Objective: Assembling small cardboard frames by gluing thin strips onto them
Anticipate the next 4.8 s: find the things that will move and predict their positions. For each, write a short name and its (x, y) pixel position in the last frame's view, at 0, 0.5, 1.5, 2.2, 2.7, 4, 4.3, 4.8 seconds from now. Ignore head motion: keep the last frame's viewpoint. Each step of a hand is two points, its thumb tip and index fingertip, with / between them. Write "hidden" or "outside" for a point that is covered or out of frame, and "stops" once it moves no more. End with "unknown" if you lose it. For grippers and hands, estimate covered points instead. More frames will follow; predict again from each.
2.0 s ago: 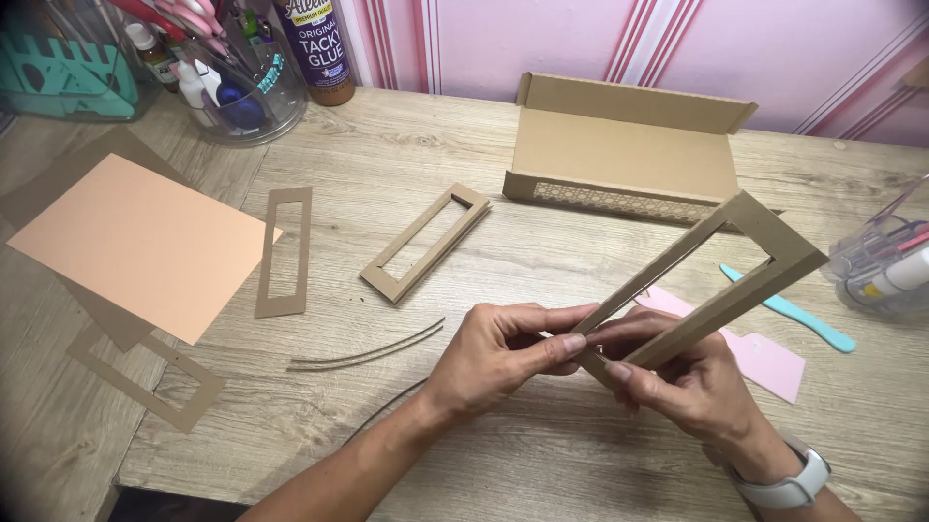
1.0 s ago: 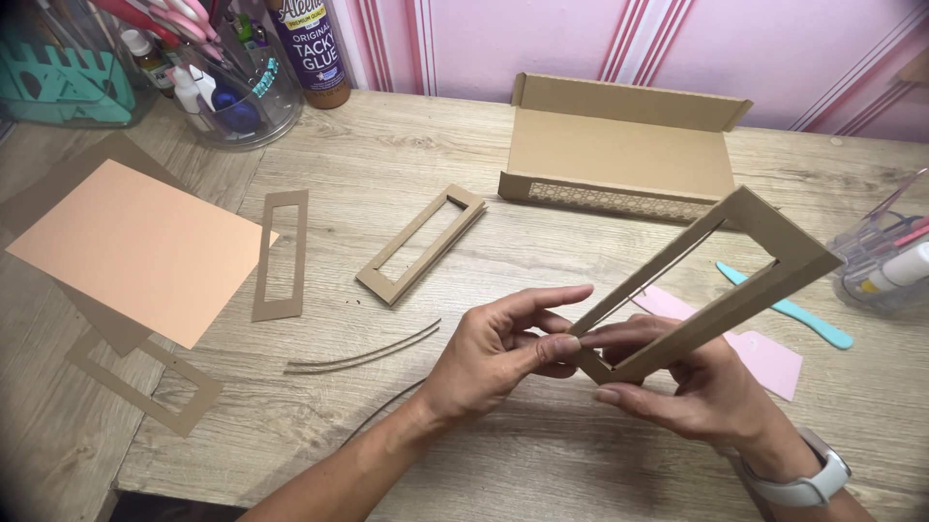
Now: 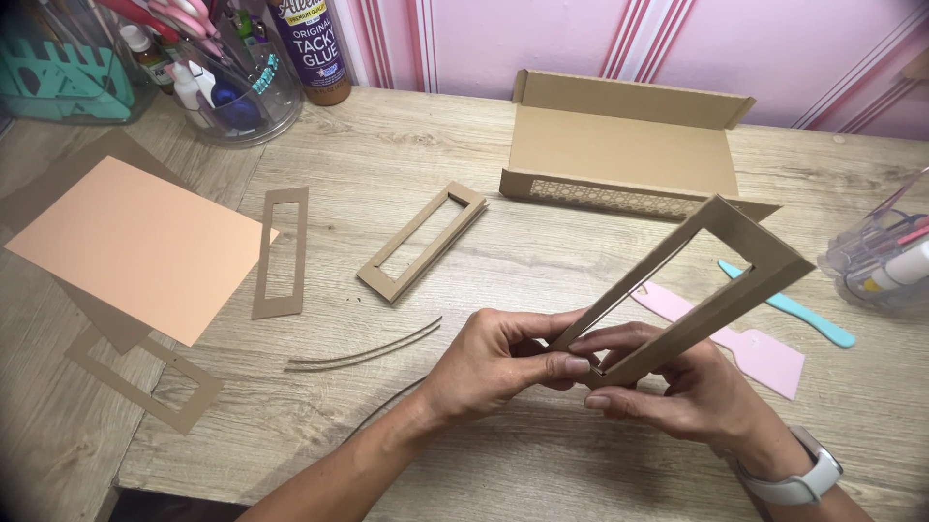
layered cardboard window frame: (679, 293) (682, 298) (681, 295) (675, 285) (662, 284) (645, 337) (646, 338) (653, 316)
left hand: (582, 374)/(598, 318) (582, 373)/(600, 316) (578, 366)/(594, 307) (573, 365)/(592, 305) (569, 339)/(555, 260) (564, 323)/(553, 259) (565, 322)/(548, 256) (563, 321)/(564, 271)
right hand: (592, 405)/(587, 377) (593, 406)/(581, 353) (595, 398)/(599, 373) (594, 395)/(589, 332) (613, 341)/(603, 332) (574, 344)/(579, 323) (574, 345)/(575, 329) (582, 343)/(587, 324)

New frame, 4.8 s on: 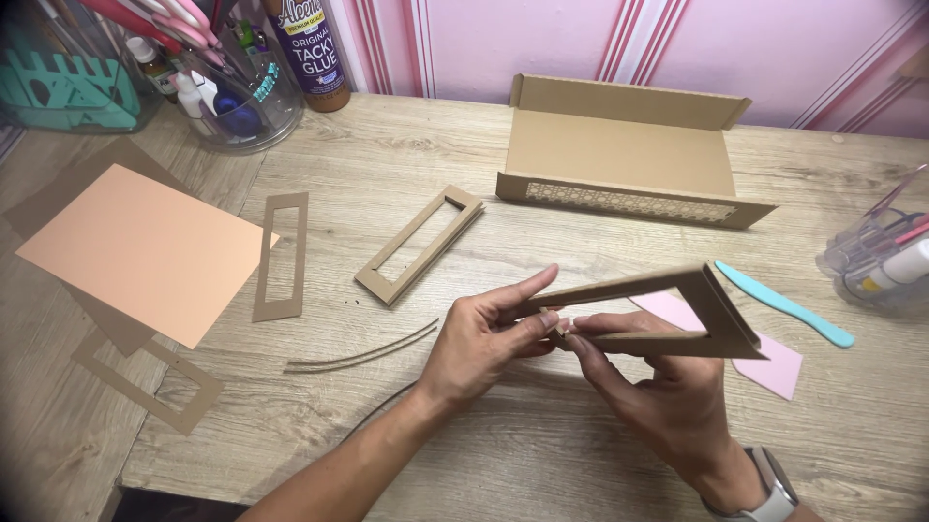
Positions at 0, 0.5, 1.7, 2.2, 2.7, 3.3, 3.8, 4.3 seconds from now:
layered cardboard window frame: (642, 315) (635, 353) (656, 355) (654, 284) (611, 260) (608, 254) (603, 252) (590, 253)
left hand: (554, 321)/(556, 271) (563, 328)/(574, 279) (570, 333)/(577, 290) (566, 350)/(571, 322) (565, 385)/(565, 348) (586, 381)/(577, 347) stops
right hand: (571, 343)/(576, 324) (576, 337)/(579, 329) (589, 334)/(590, 324) (584, 349)/(587, 334) (607, 366)/(606, 277) (586, 357)/(592, 338) (589, 349)/(593, 331) (593, 354)/(589, 334)

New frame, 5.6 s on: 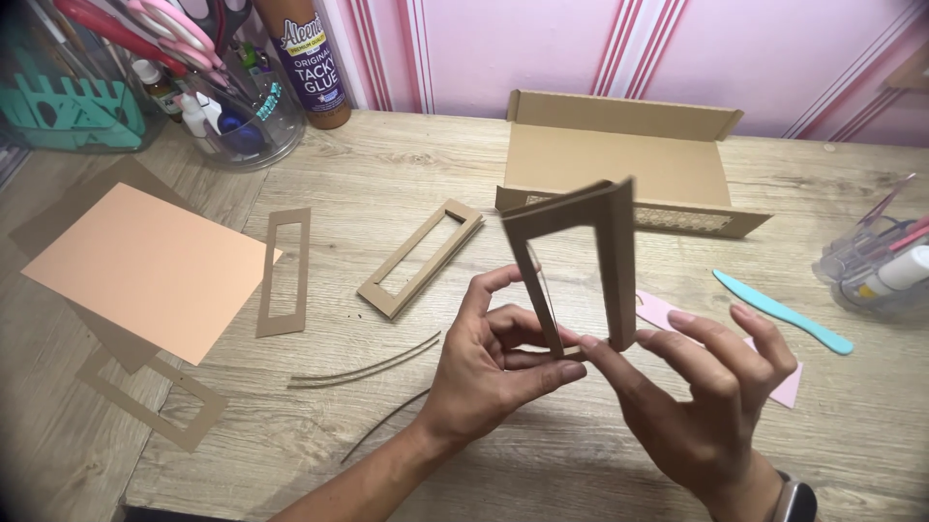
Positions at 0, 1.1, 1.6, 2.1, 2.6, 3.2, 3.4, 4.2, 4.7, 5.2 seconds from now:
layered cardboard window frame: (576, 271) (512, 322) (511, 332) (517, 333) (530, 341) (579, 335) (586, 342) (629, 332) (691, 354) (672, 332)
left hand: (578, 373)/(537, 276) (594, 395)/(582, 362) (595, 396)/(585, 372) (596, 404)/(581, 376) (584, 402)/(580, 374) (589, 387)/(579, 361) (590, 389)/(580, 362) (595, 397)/(584, 367) (577, 381)/(568, 366) (579, 380)/(571, 358)
right hand: (586, 334)/(602, 340) (602, 361)/(606, 299) (590, 385)/(590, 319) (593, 386)/(589, 334) (591, 380)/(586, 336) (608, 366)/(637, 331) (599, 371)/(597, 305) (598, 372)/(589, 319) (611, 377)/(653, 320) (615, 365)/(638, 323)

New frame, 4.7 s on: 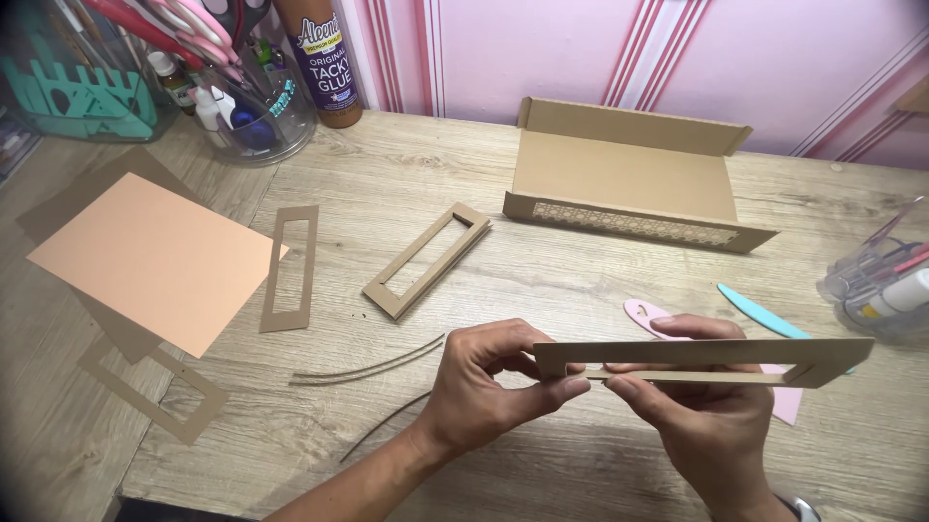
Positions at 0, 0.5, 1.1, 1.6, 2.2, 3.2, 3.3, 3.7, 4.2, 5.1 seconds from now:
layered cardboard window frame: (697, 362) (678, 340) (658, 366) (661, 417) (678, 381) (593, 379) (580, 386) (570, 386) (587, 392) (586, 390)
left hand: (583, 385)/(575, 370) (584, 385)/(577, 363) (574, 355)/(571, 353) (593, 360)/(569, 326) (586, 351)/(576, 324) (539, 414)/(527, 394) (540, 434)/(533, 405) (530, 419)/(521, 402) (532, 417)/(521, 406) (533, 410)/(520, 405)
right hand: (615, 383)/(658, 328) (618, 372)/(643, 330) (594, 373)/(624, 333) (611, 372)/(645, 350) (625, 360)/(642, 325) (622, 515)/(630, 516) (630, 479)/(628, 473) (539, 423)/(546, 401) (632, 448)/(642, 425) (646, 443)/(652, 422)

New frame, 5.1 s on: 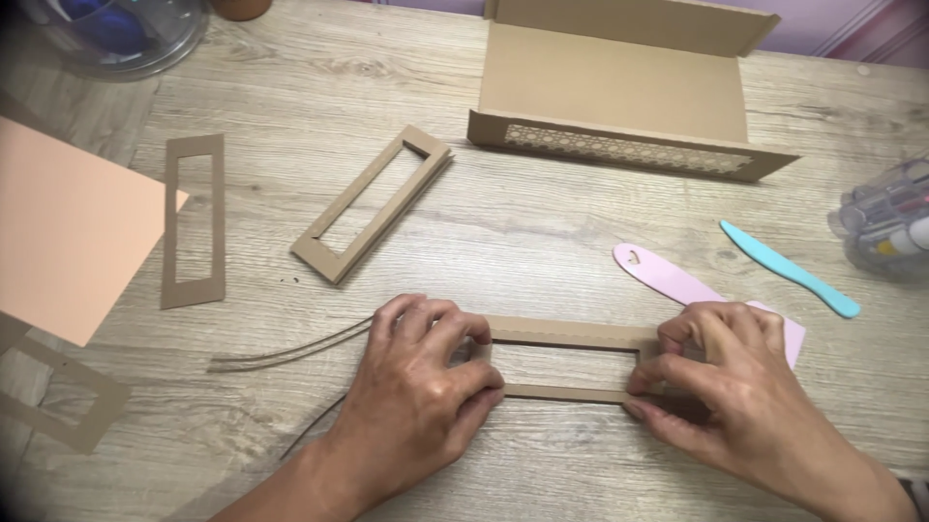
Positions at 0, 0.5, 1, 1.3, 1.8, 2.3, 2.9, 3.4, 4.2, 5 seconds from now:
layered cardboard window frame: (566, 360) (565, 365) (565, 365) (565, 366) (558, 366) (560, 366) (551, 365) (552, 364) (553, 366) (545, 356)
left hand: (505, 391)/(489, 387) (508, 396)/(492, 383) (499, 381)/(490, 387) (513, 404)/(509, 387) (507, 402)/(492, 380) (504, 397)/(492, 383) (604, 401)/(605, 402) (603, 403)/(620, 394) (500, 405)/(486, 376) (321, 333)/(332, 317)
right hand: (631, 412)/(639, 389) (518, 405)/(535, 379) (626, 416)/(637, 393) (631, 415)/(637, 396) (525, 410)/(537, 387) (625, 424)/(640, 397) (640, 423)/(644, 338) (640, 420)/(646, 339) (607, 421)/(617, 403) (612, 419)/(617, 398)

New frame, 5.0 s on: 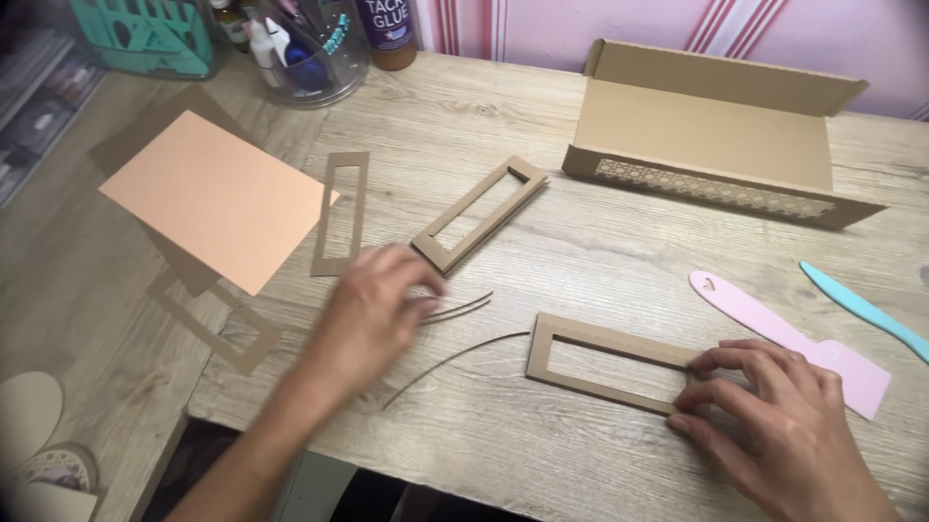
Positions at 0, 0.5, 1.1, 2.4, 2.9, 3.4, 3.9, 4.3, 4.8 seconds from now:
thin curved cardboard strip: (449, 357) (457, 355) (681, 302) (715, 287) (688, 345) (675, 347) (699, 344) (716, 314) (721, 322)
left hand: (435, 308)/(445, 296) (459, 363)/(445, 355) (652, 322)/(643, 280) (648, 322)/(632, 283) (655, 337)/(631, 311) (649, 298)/(655, 283) (639, 284)/(647, 263) (642, 295)/(644, 283) (628, 277)/(632, 264)
right hand: (680, 430)/(686, 411) (669, 416)/(673, 399) (702, 281)/(693, 282) (743, 273)/(715, 277) (678, 325)/(656, 321) (659, 344)/(641, 337) (681, 331)/(657, 322) (693, 332)/(692, 311) (698, 333)/(682, 319)

